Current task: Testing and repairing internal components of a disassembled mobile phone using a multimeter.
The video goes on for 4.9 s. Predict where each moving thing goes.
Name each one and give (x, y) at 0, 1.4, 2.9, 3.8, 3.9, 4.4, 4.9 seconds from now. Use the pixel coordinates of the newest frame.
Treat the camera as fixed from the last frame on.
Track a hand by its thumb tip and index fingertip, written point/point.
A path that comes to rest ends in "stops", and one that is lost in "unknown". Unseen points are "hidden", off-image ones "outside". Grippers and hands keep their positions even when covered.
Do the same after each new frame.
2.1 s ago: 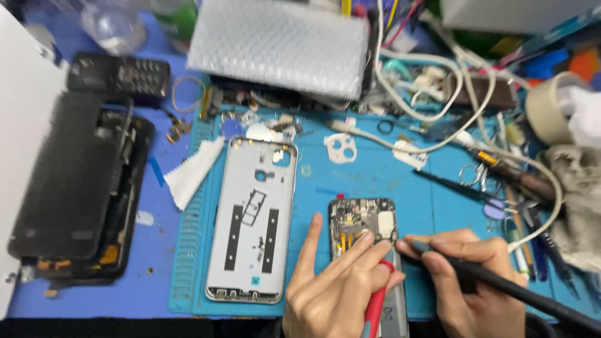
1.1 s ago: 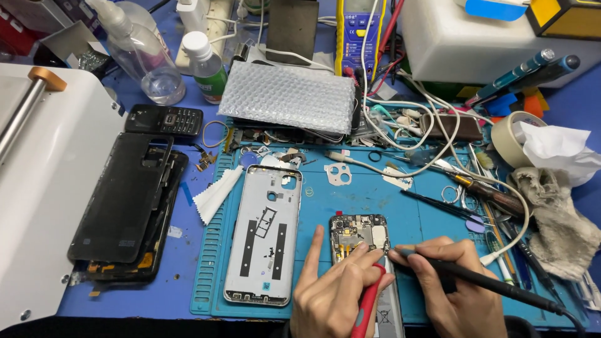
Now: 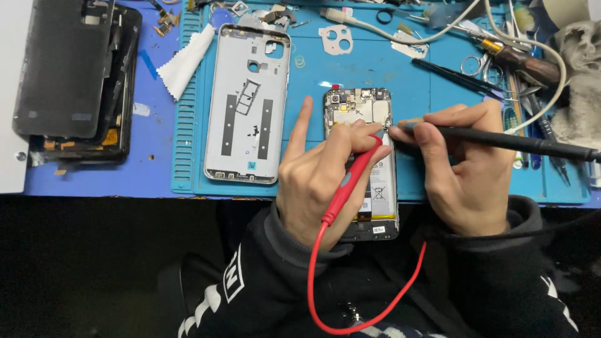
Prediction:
red multimeter probe: (349, 182) (355, 185) (359, 184) (374, 166) (374, 168) (353, 145) (352, 144)
black multimeter probe: (493, 140) (493, 147) (502, 147) (494, 122) (499, 126) (516, 134) (518, 135)
left hand: (383, 149)/(367, 146) (390, 151)/(371, 144) (392, 152)/(374, 149) (422, 143)/(403, 140) (421, 146)/(402, 144) (391, 131)/(368, 127) (391, 133)/(369, 128)
right hand: (422, 128)/(439, 128) (423, 130)/(443, 129) (425, 131)/(444, 125) (444, 119)/(456, 113) (450, 121)/(462, 117) (468, 133)/(479, 132) (472, 133)/(480, 129)

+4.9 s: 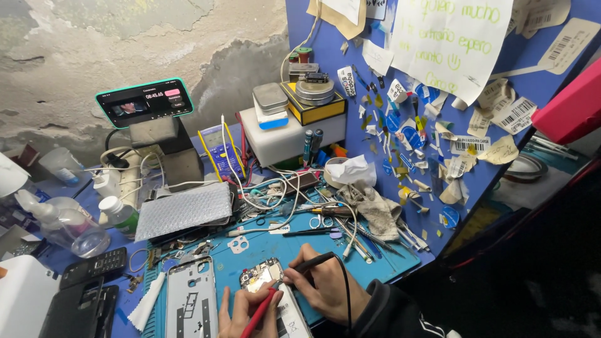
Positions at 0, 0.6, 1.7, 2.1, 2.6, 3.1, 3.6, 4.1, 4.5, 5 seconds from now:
red multimeter probe: (258, 314) (259, 317) (243, 336) (239, 328) (236, 316) (239, 317) stops
black multimeter probe: (311, 263) (313, 264) (306, 276) (291, 284) (292, 283) (294, 282) (298, 283) stops
left hand: (279, 294)/(264, 298) (279, 296)/(265, 300) (256, 303)/(244, 305) (247, 305)/(240, 307) (245, 296)/(235, 306) (245, 295)/(240, 306) (247, 296)/(241, 308) (246, 297)/(241, 307) (246, 297)/(243, 305) (244, 298)/(243, 302)
right hand: (289, 273)/(295, 269) (290, 272)/(296, 269) (279, 283)/(284, 275) (279, 287)/(286, 277) (285, 287)/(291, 282) (287, 288)/(292, 282) (289, 289)/(294, 282) (288, 289)/(295, 282) (287, 288)/(295, 282) (288, 286)/(295, 287)

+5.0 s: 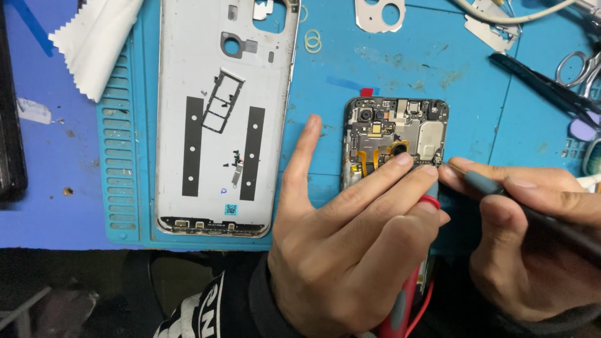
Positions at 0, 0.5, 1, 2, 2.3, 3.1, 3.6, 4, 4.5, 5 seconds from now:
red multimeter probe: (409, 286) (407, 288) (414, 295) (395, 155) (396, 166) (400, 170) (431, 219) outside outside outside
black multimeter probe: (547, 225) (551, 225) (564, 229) outside outside outside outside outside outside outside
left hand: (438, 218)/(424, 217) (439, 217)/(423, 220) (443, 223)/(430, 224) (445, 143)/(426, 132) (453, 153)/(435, 143) (454, 154)/(438, 146) (497, 191)/(486, 198) (548, 283)/(555, 313) (553, 316)/outside unknown
right hand: (500, 194)/(498, 191) (498, 199)/(519, 195) (508, 201)/(530, 198) outside outside outside outside outside outside outside

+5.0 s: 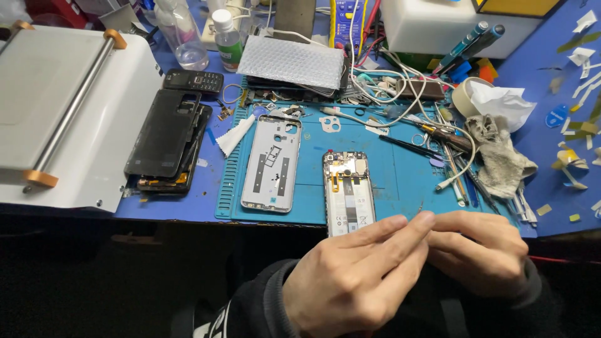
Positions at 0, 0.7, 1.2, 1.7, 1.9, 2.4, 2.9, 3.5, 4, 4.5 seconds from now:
red multimeter probe: (376, 249) (439, 289) (489, 183) (405, 215) (414, 217) (426, 209) (401, 208) (402, 199) (398, 193) (398, 194)
black multimeter probe: (413, 239) (421, 267) (292, 209) (336, 225) (331, 211) (334, 200) (333, 210) stops
left hand: (396, 267)/(413, 234) (419, 231)/(432, 203) (307, 211)/(308, 192) (371, 207)/(363, 186) (363, 200)/(351, 175) (353, 185)/(342, 169) (352, 182)/(345, 178) stops
right hand: (423, 238)/(425, 227) (423, 244)/(452, 223) (482, 169)/(459, 166) (377, 207)/(368, 183) (391, 212)/(380, 186) (406, 200)/(413, 195) (382, 202)/(379, 186) (377, 195)/(389, 186) (376, 184)/(388, 181) (373, 186)/(382, 186)

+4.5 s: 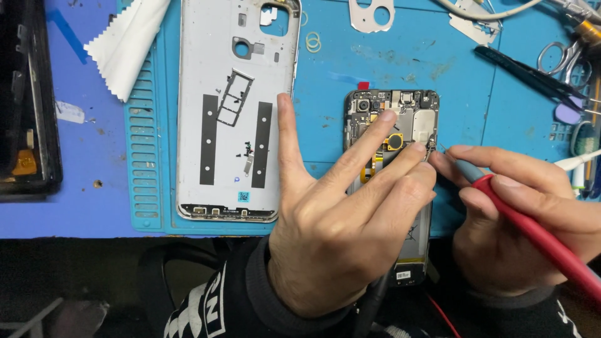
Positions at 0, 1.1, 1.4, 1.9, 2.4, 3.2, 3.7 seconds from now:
red multimeter probe: (532, 230) (539, 227) (547, 229) (566, 234) (597, 219) (596, 208) outside
black multimeter probe: (383, 277) (383, 281) (388, 284) (409, 259) (411, 180) (407, 190) (407, 302)
left hand: (433, 191)/(417, 176) (433, 188)/(418, 176) (442, 188)/(425, 175) (471, 199)/(480, 184) (450, 168)/(472, 137) (472, 170)/(482, 139) (491, 242)/(525, 250)
right hand: (475, 191)/(482, 171) (478, 172)/(498, 174) (481, 170)/(503, 174) (482, 171)/(537, 171) (559, 201)/outside (558, 194)/(599, 182) (572, 200)/outside

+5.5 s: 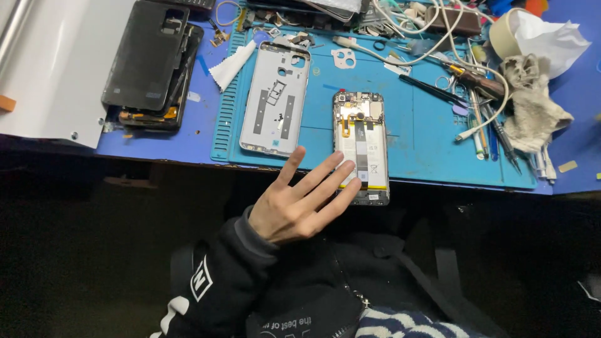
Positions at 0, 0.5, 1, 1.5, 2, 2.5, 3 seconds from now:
opened phone with exposed board and battery: (362, 147) (385, 173) (386, 142) (367, 137) (363, 126) stops
left hand: (339, 195)/(355, 179) (381, 209)/(392, 199) (349, 157)/(345, 122) (339, 155)/(324, 82) (338, 144)/(315, 71) (337, 140)/(312, 71) (338, 143)/(311, 75)
right hand: (576, 266)/(571, 262) (447, 205)/(426, 191) (419, 113)/(406, 111) (395, 110)/(384, 101) (353, 107)/(342, 92) (359, 120)/(342, 103) (355, 120)/(336, 101)

